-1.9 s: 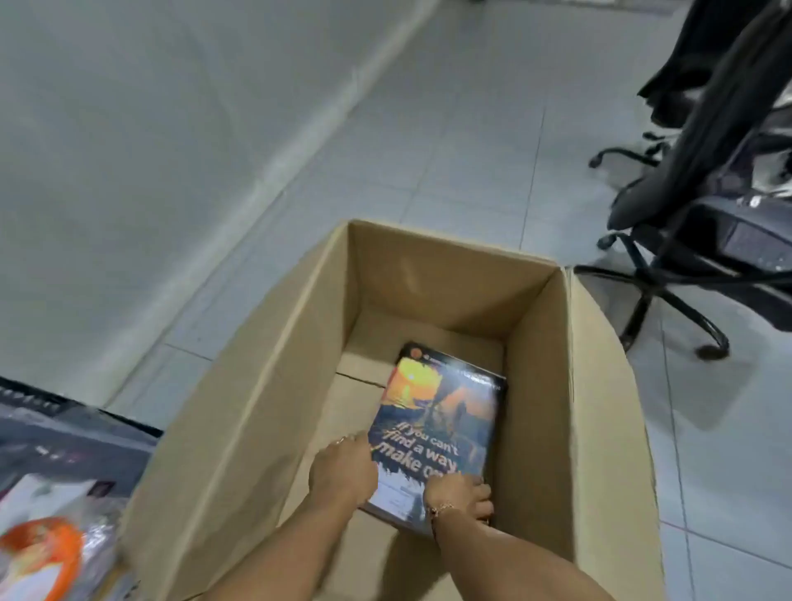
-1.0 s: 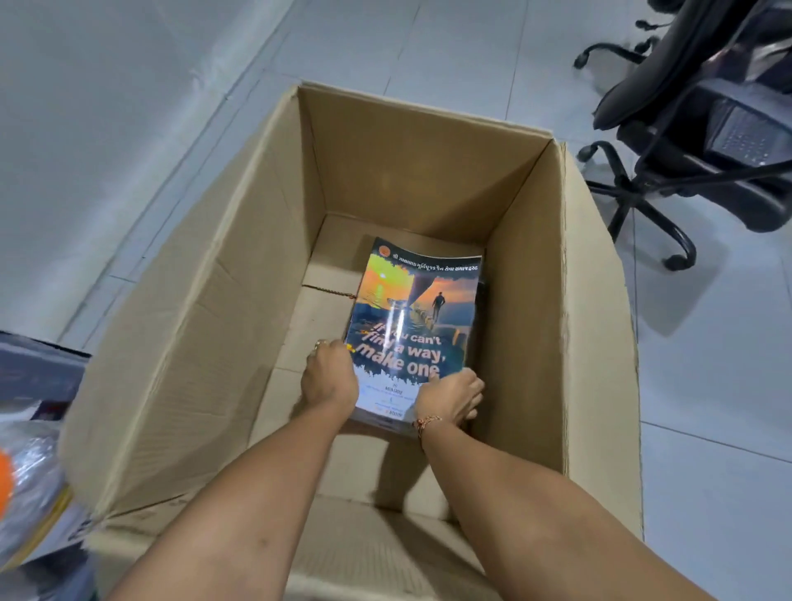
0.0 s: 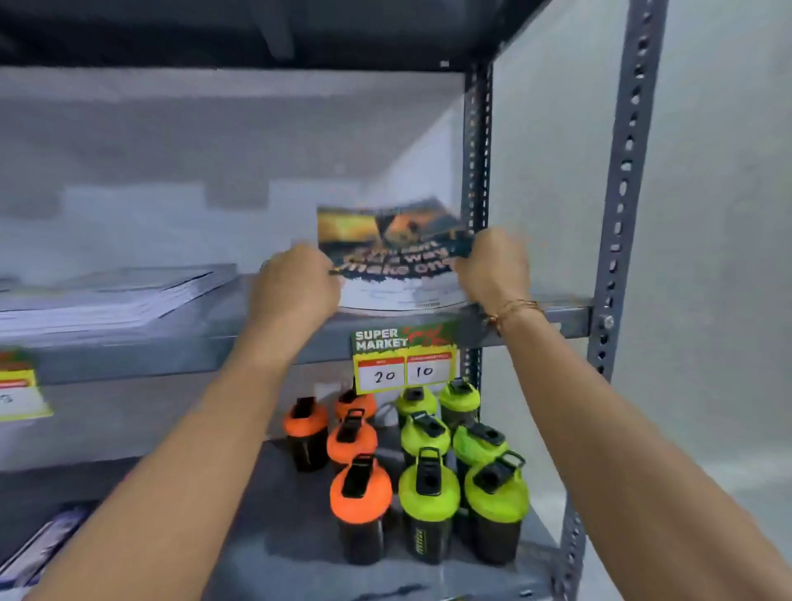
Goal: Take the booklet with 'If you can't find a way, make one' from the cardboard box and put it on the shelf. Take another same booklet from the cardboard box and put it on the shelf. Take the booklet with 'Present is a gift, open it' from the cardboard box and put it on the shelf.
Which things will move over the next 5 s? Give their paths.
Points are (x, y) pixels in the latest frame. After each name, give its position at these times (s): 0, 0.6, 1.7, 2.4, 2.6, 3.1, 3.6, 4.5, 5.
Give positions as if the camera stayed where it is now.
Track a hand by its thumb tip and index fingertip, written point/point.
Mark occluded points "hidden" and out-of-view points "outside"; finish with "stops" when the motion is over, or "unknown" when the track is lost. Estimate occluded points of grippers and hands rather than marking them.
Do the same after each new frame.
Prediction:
dark sunset booklet 'If you can't find a way, make one': hidden outside outside (381, 226) (390, 285) hidden hidden (412, 319) hidden
colorful booklet 'Present is a gift, open it': hidden hidden outside outside outside outside outside (689, 331) (396, 277)
left hand: (334, 282)/(320, 285) outside outside (347, 273)/(328, 268) (339, 291)/(327, 287) outside outside (505, 421)/(477, 355) (334, 275)/(320, 281)
right hand: (472, 259)/(475, 258) outside outside (481, 255)/(482, 246) (477, 274)/(477, 276) outside outside (733, 447)/outside (466, 265)/(474, 269)

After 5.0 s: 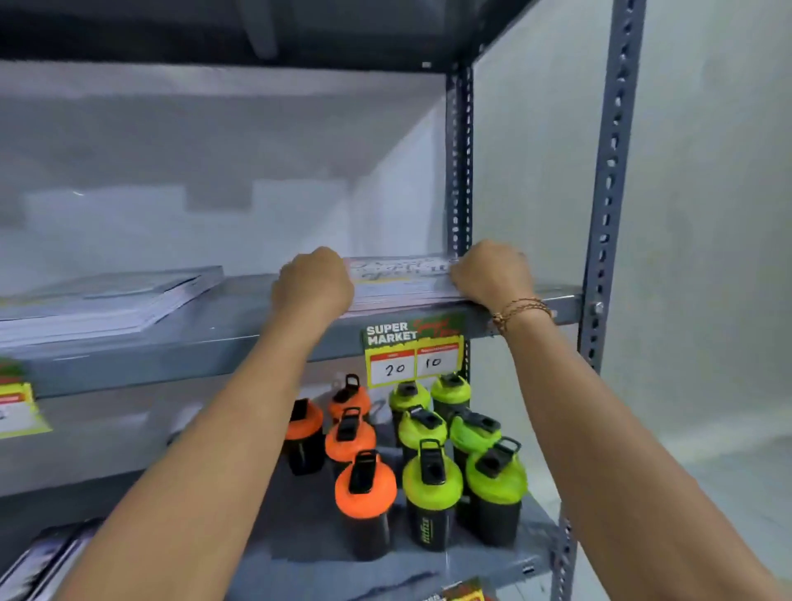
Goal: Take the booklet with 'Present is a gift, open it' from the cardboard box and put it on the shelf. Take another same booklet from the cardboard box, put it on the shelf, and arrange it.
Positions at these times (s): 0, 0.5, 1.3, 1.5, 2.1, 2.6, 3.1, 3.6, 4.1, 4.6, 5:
colorful booklet 'Present is a gift, open it': hidden outside outside outside (478, 182) (415, 263) stops
left hand: (336, 273)/(321, 280) outside outside outside (381, 267)/(365, 242) (344, 266)/(336, 290) (365, 288)/(348, 280) (360, 285)/(344, 275) (356, 288)/(339, 271) (360, 292)/(341, 269) (360, 297)/(336, 269)
right hand: (464, 259)/(470, 262) outside outside outside (527, 257)/(552, 219) (457, 252)/(490, 296) (465, 280)/(470, 268) (477, 276)/(481, 270) (482, 285)/(491, 267) (486, 279)/(486, 268) (485, 287)/(494, 267)

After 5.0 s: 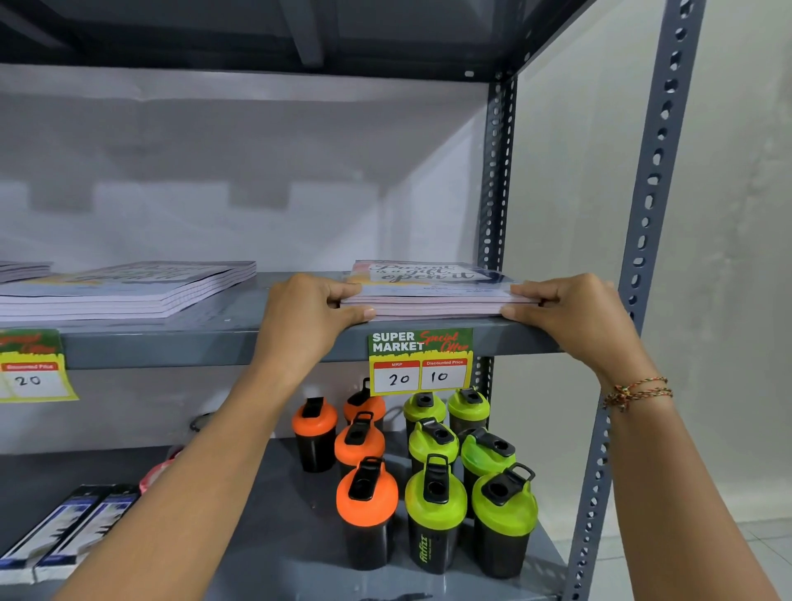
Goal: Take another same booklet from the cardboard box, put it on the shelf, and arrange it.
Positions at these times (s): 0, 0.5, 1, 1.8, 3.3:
left hand: (372, 302)/(352, 273) (369, 290)/(360, 280) (370, 298)/(356, 276) (368, 294)/(350, 272) (420, 308)/(424, 270)
right hand: (503, 304)/(515, 284) (518, 291)/(522, 283) (508, 302)/(519, 282) (505, 302)/(515, 281) (440, 308)/(439, 278)

